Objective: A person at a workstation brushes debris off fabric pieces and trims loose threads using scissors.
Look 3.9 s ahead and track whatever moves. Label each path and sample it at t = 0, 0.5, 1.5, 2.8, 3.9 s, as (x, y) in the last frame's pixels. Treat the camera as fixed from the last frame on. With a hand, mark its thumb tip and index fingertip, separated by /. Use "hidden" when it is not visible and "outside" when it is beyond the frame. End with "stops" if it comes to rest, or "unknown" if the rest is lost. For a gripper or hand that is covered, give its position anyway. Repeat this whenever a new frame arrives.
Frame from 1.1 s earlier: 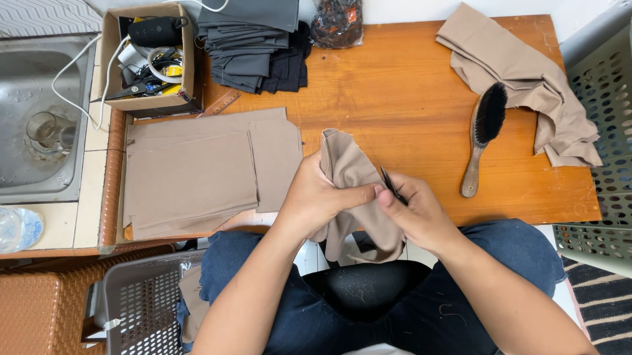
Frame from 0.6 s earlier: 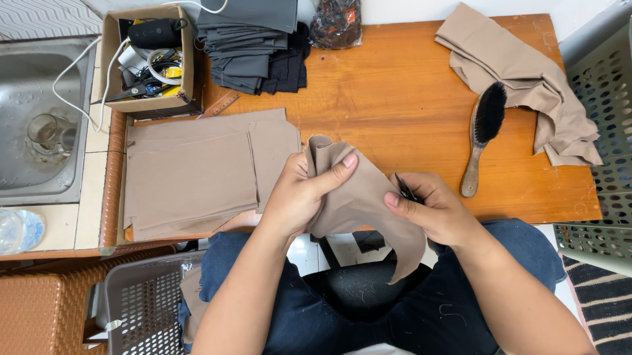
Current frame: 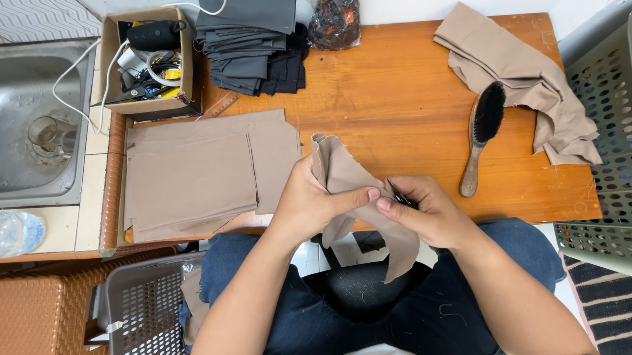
small black thread scissors: (400, 195) hidden hidden hidden (390, 185)
right hand: (377, 202)/(396, 216) (393, 181)/(371, 201) (398, 183)/(376, 204) (396, 181)/(377, 204) (389, 192)/(370, 201)

